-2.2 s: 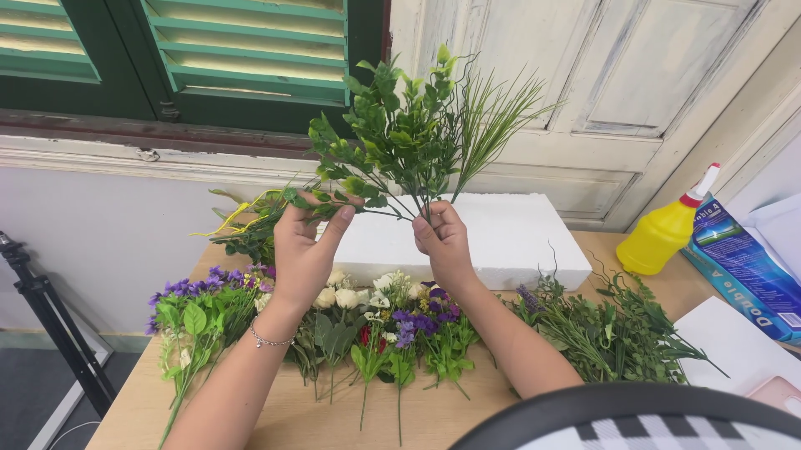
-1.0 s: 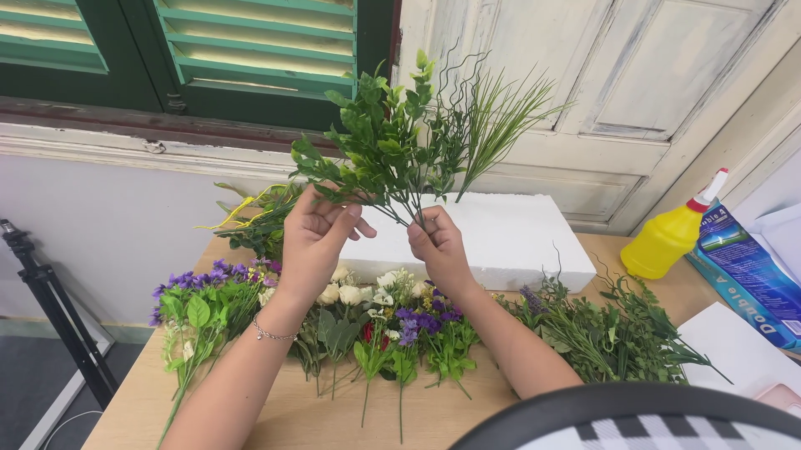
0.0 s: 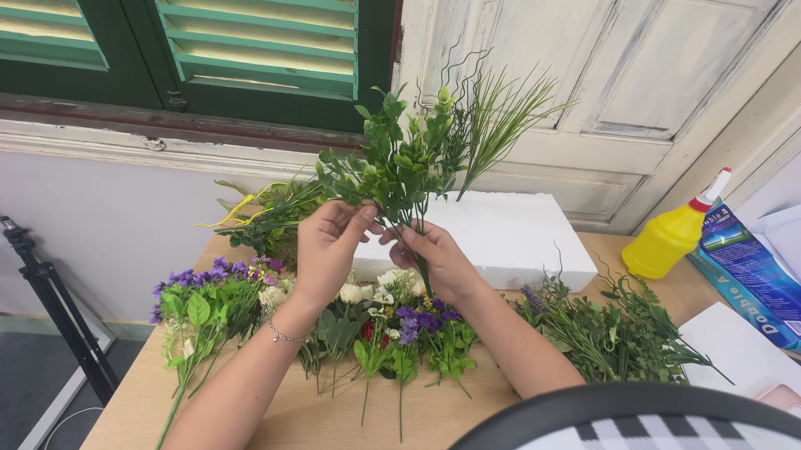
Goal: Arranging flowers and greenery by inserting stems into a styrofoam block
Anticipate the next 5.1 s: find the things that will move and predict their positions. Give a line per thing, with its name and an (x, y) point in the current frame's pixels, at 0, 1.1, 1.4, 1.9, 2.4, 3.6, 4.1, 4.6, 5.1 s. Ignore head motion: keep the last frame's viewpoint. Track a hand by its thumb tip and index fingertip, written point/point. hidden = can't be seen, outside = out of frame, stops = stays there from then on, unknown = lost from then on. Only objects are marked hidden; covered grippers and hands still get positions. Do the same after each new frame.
green leafy artificial sprig: (394, 179) (417, 184) (420, 166) (429, 163) (394, 180) (423, 175) (403, 175) (417, 169) (383, 170)
left hand: (372, 212)/(373, 211) (396, 226)/(395, 220) (382, 220)/(382, 216) (384, 224)/(385, 222) (397, 230)/(391, 224) (403, 243)/(404, 243) (400, 240)/(400, 237) (384, 229)/(382, 222) (370, 218)/(369, 209)
right hand: (400, 231)/(393, 236) (413, 229)/(408, 228) (437, 212)/(431, 215) (450, 202)/(439, 208) (413, 232)/(404, 232) (430, 212)/(426, 216) (422, 219)/(418, 223) (452, 208)/(422, 209) (418, 229)/(423, 204)

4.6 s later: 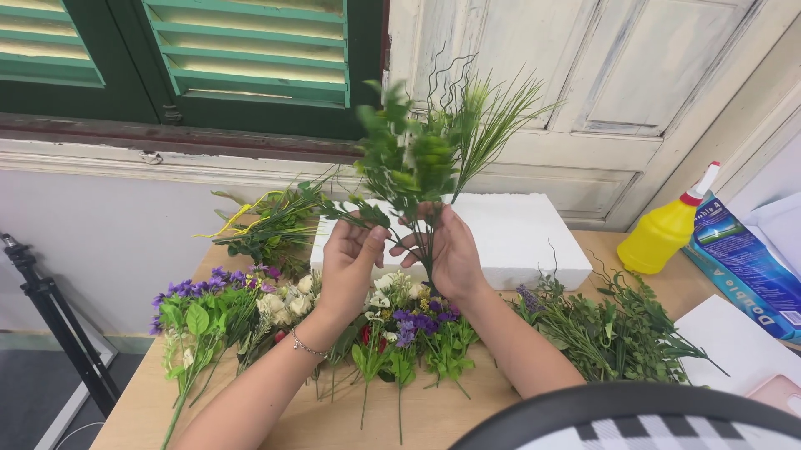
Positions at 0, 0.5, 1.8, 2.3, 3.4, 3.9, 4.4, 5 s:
green leafy artificial sprig: (408, 172) (374, 174) (407, 146) (422, 154) (402, 156) (391, 159) (399, 158) (408, 162)
left hand: (377, 233)/(375, 226) (363, 223)/(361, 214) (384, 231)/(377, 205) (388, 242)/(384, 218) (370, 232)/(376, 229) (378, 231)/(396, 227) (370, 231)/(370, 207) (360, 243)/(372, 244)
right hand: (444, 210)/(414, 212) (411, 232)/(415, 207) (382, 250)/(382, 241) (380, 253)/(366, 254) (380, 265)/(375, 282) (372, 279)/(371, 296) (378, 271)/(375, 288) (382, 254)/(381, 271)

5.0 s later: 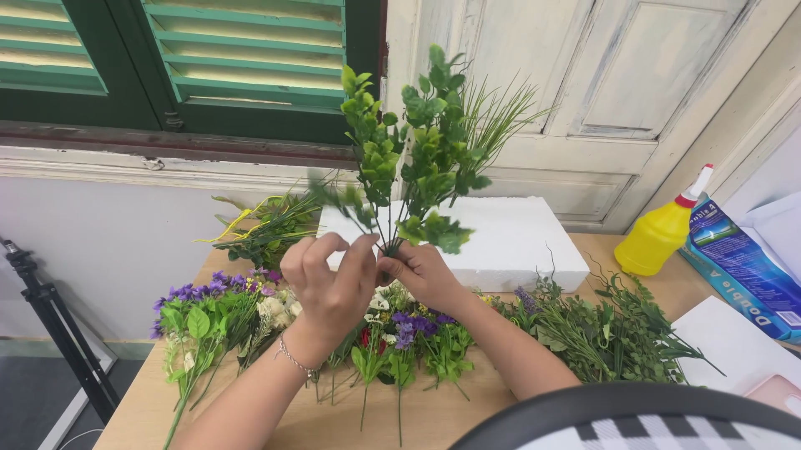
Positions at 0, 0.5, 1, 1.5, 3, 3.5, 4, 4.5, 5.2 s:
green leafy artificial sprig: (407, 166) (407, 203) (404, 229) (399, 234) (414, 195) (415, 185) (413, 192) (390, 180) (385, 180)
left hand: (359, 246)/(371, 247) (386, 256)/(391, 250) (394, 253)/(393, 255) (376, 256)/(369, 277) (397, 257)/(369, 245) (385, 246)/(385, 243) (364, 240)/(377, 247) (375, 247)/(385, 247) (365, 242)/(378, 235)
right hand: (381, 257)/(380, 274) (390, 261)/(405, 279) (402, 261)/(390, 255) (388, 254)/(379, 248) (391, 252)/(384, 255) (380, 246)/(373, 255) (384, 265)/(372, 269) (375, 290)/(362, 303) (374, 266)/(378, 286)

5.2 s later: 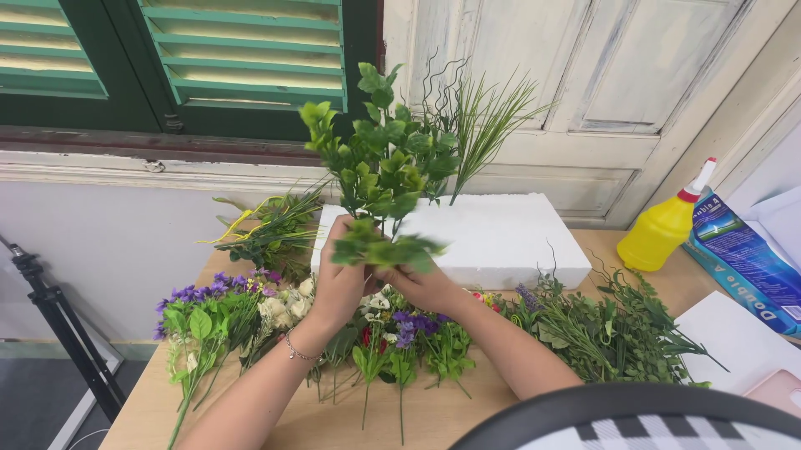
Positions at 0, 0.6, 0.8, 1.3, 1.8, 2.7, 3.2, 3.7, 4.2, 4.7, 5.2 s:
green leafy artificial sprig: (383, 177) (405, 168) (386, 171) (390, 162) (400, 155) (410, 205) (428, 199) (447, 142) (420, 148) (381, 148) (358, 147)
left hand: (364, 240)/(377, 233) (376, 244)/(377, 240) (377, 248)/(370, 247) (375, 242)/(368, 243) (385, 247)/(382, 232) (374, 244)/(383, 236) (380, 250)/(384, 231) (367, 265)/(357, 252) stops
right hand: (374, 264)/(378, 284) (379, 259)/(379, 274) (379, 262)/(377, 277) (383, 256)/(376, 263) (382, 249)/(371, 247) (395, 251)/(387, 246) (390, 248)/(391, 252) (410, 196)/(411, 207) (412, 197)/(410, 197) (387, 203)/(389, 206) (384, 196)/(385, 193)

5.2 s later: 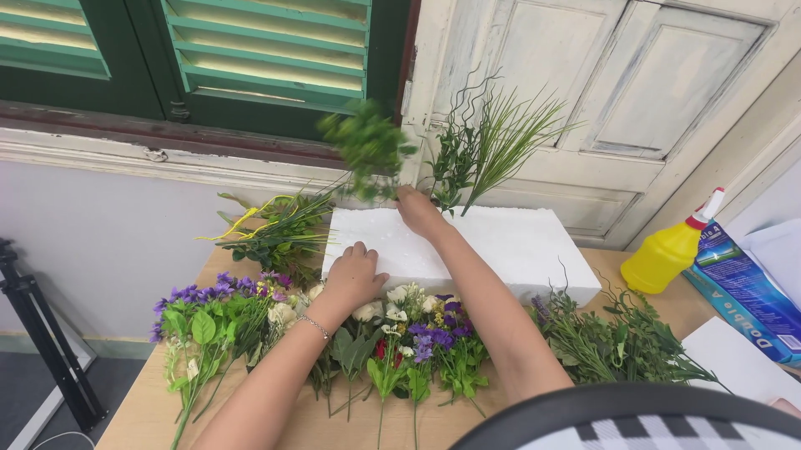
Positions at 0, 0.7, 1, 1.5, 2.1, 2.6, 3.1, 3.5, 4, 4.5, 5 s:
green leafy artificial sprig: (373, 150) (408, 138) (397, 152) (405, 144) (416, 140) (416, 144) (418, 144) (421, 144) (413, 143) (410, 147) (406, 155)
right hand: (396, 202)/(396, 199) (411, 198)/(414, 201) (404, 201)/(409, 206) (405, 199)/(410, 204) (412, 196)/(416, 199) (411, 200)/(413, 199) (411, 199)/(415, 200) (410, 200)/(414, 202) (408, 203)/(412, 206) stops

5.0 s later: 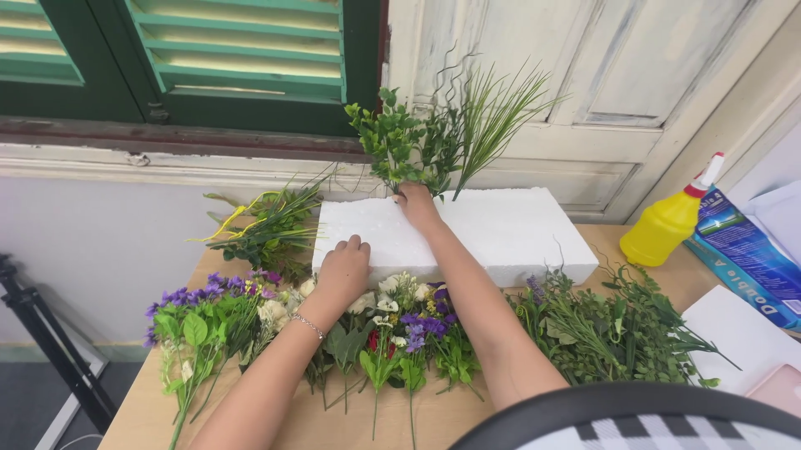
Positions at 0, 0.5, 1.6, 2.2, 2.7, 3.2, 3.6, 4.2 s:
left hand: (368, 268)/(362, 255) (368, 270)/(362, 256) (368, 271)/(362, 255) (360, 288)/(357, 263) (379, 318)/(383, 278) (380, 321)/(384, 283) (382, 330)/(385, 284) (400, 321)/(361, 324)
right hand: (395, 195)/(399, 199) (394, 198)/(399, 200) (417, 228)/(416, 218) (603, 218)/(586, 213) (739, 221)/(715, 221) (693, 206)/(680, 202) (707, 206)/(699, 201) outside

